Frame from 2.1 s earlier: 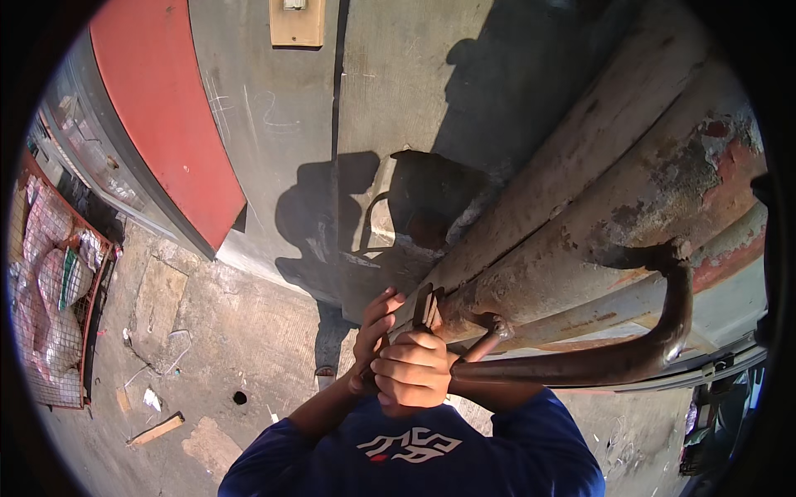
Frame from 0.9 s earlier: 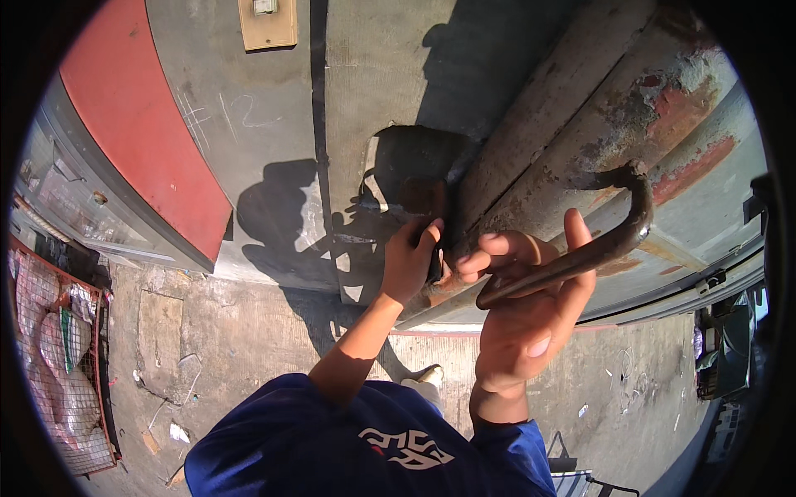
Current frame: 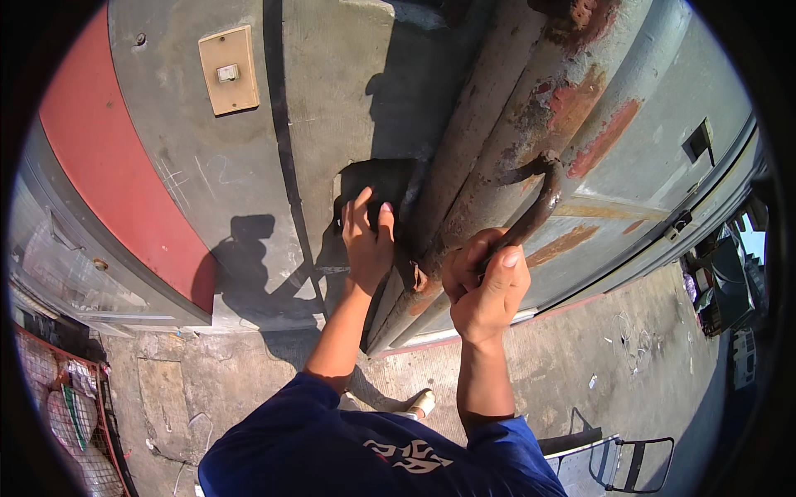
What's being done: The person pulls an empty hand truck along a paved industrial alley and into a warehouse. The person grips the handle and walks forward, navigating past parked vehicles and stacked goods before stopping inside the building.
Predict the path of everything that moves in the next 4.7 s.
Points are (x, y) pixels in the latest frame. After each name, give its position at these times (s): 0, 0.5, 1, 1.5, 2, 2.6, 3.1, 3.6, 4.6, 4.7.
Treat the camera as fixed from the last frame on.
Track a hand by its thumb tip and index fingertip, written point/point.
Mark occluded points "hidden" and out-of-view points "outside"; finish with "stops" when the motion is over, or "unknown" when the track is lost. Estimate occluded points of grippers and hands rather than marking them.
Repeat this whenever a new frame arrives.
rusty metal gate latch: (404, 263) (403, 295) (417, 302) (420, 277) (412, 269) (412, 269) hidden hidden hidden hidden
left hand: (385, 207)/(371, 191) (388, 297)/(396, 290) (428, 357)/(408, 342) (407, 285)/(385, 281) (400, 331)/(392, 320) (422, 424)/(417, 424) (537, 406)/(532, 406) (627, 415)/(624, 417) (650, 384)/(647, 384) (662, 388)/(659, 389)
right hand: (520, 252)/(471, 252) (511, 247)/(467, 232) (515, 266)/(481, 246) (512, 239)/(470, 224) (492, 227)/(463, 215) (462, 485)/(459, 487) outside (499, 478)/(490, 477) (641, 447)/(636, 443) (647, 455)/(638, 454)

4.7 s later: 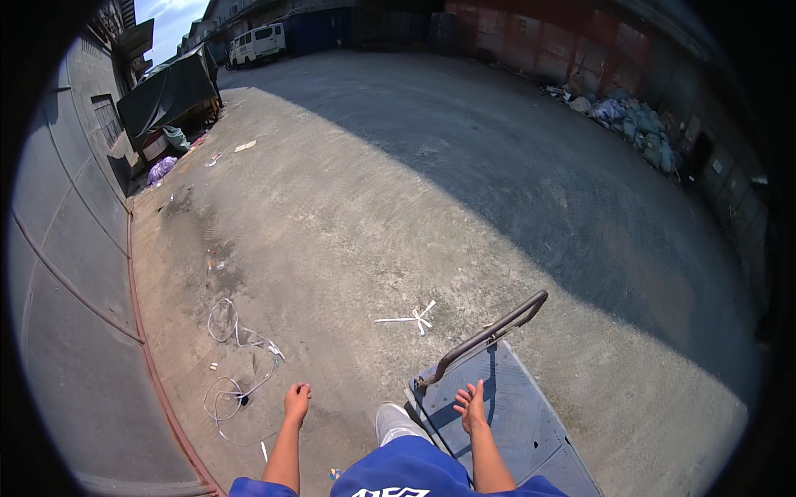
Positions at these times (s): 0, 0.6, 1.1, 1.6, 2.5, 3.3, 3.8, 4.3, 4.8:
blue platform hand truck: (500, 416) (500, 416) (500, 416) (500, 416) (399, 191) (448, 252) (509, 290) (561, 316) (604, 313)
left hand: (306, 386)/(308, 386) (317, 328)/(316, 335) (318, 177)/(314, 180) (374, 152)/(381, 153) (368, 171)/(386, 170) (391, 222)/(397, 218) (423, 288)/(425, 283) (479, 321)/(477, 315) (559, 345)/(554, 342)
right hand: (479, 382)/(465, 386) (474, 342)/(465, 353) (452, 283)/(449, 296) (414, 188)/(414, 196) (337, 188)/(336, 197) (365, 266)/(370, 277) (417, 360)/(432, 376) (496, 398)/(510, 399) (584, 412)/(595, 404)

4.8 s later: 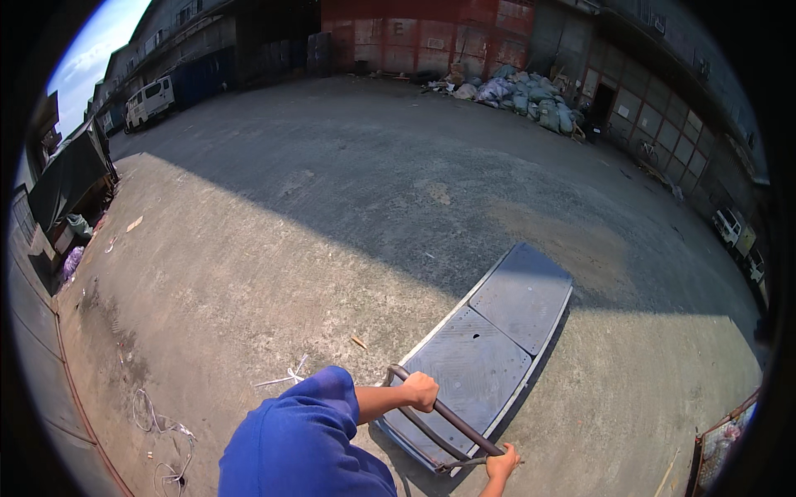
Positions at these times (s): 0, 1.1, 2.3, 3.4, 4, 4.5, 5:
blue platform hand truck: (488, 345) (555, 257) (557, 186) (515, 145) (484, 128) (461, 119) (440, 111)
left hand: (425, 405)/(420, 400) (557, 307)/(547, 306) (553, 211)/(546, 211) unknown
right hand: (492, 458)/(506, 446) (603, 323)/(602, 313) (579, 212)/(576, 210) (526, 162)/(524, 163) (500, 141)/(498, 141) (475, 129)/(474, 130) (452, 120)/(451, 122)

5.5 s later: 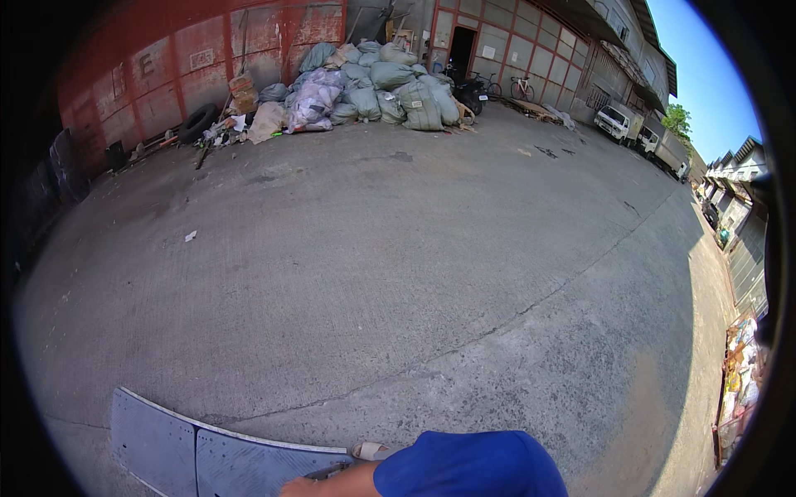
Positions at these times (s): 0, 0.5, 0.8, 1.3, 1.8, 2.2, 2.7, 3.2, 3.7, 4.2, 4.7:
blue platform hand truck: (211, 460) (138, 436) (100, 412) (80, 392) (56, 377) (46, 367) (36, 361) hidden hidden hidden hidden
right hand: outside (197, 467)/(193, 466) (153, 437)/(152, 437) (113, 407)/(113, 407) (82, 374)/(83, 376) (67, 357)/(67, 357) (55, 339)/(54, 336) (38, 347)/(42, 343) unknown

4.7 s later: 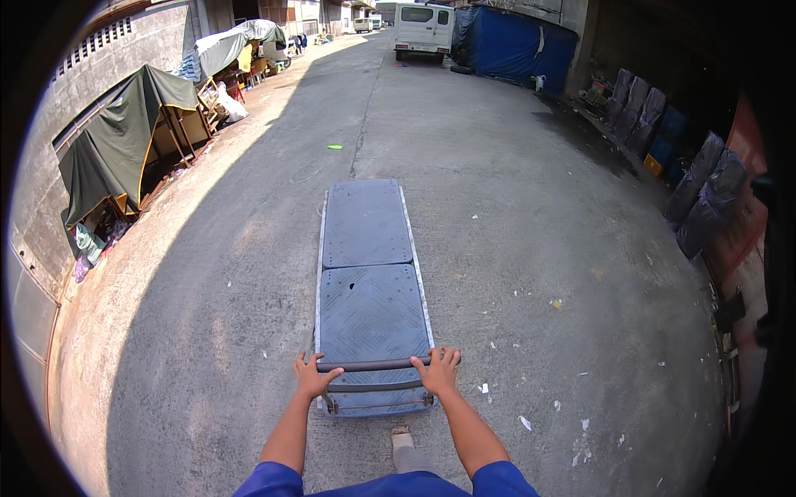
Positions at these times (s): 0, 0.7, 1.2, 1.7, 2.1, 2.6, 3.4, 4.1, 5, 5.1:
blue platform hand truck: (369, 281) (364, 168) (368, 128) (366, 104) (365, 91) (364, 80) (361, 68) (359, 61) (362, 54) (362, 54)
left hand: (343, 373)/(320, 357) (360, 215)/(345, 214) (358, 160)/(346, 163) (361, 125)/(351, 128) (357, 108)/(349, 110) (358, 93)/(351, 96) (356, 78)/(351, 81) (354, 68)/(350, 70) (357, 60)/(354, 61) (357, 60)/(355, 61)
right hand: (413, 362)/(432, 354) (408, 211)/(421, 212) (395, 155)/(405, 156) (390, 123)/(398, 124) (383, 105)/(390, 106) (380, 91)/(385, 91) (373, 75)/(378, 76) (369, 66)/(373, 68) (370, 59)/(373, 59) (370, 58)/(374, 60)

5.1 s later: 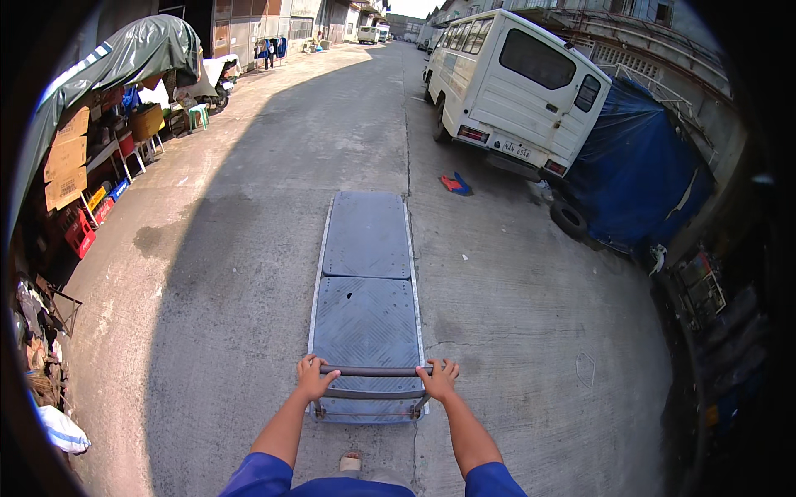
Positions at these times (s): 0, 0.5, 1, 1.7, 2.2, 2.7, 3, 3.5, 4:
blue platform hand truck: (366, 292) (373, 196) (373, 148) (382, 110) (382, 96) (383, 86) (383, 81) (382, 75) (382, 70)
left hand: (339, 373)/(325, 363) (341, 250)/(331, 245) (356, 178)/(348, 177) (367, 129)/(362, 129) (373, 110)/(368, 110) (371, 97)/(367, 97) (372, 92)/(366, 92) (371, 85)/(366, 85) (370, 76)/(365, 78)
right hand: (416, 370)/(429, 361) (404, 250)/(415, 247) (403, 184)/(411, 183) (400, 130)/(407, 133) (399, 112)/(405, 115) (393, 97)/(398, 100) (392, 91)/(396, 94) (390, 83)/(394, 85) (386, 76)/(389, 78)

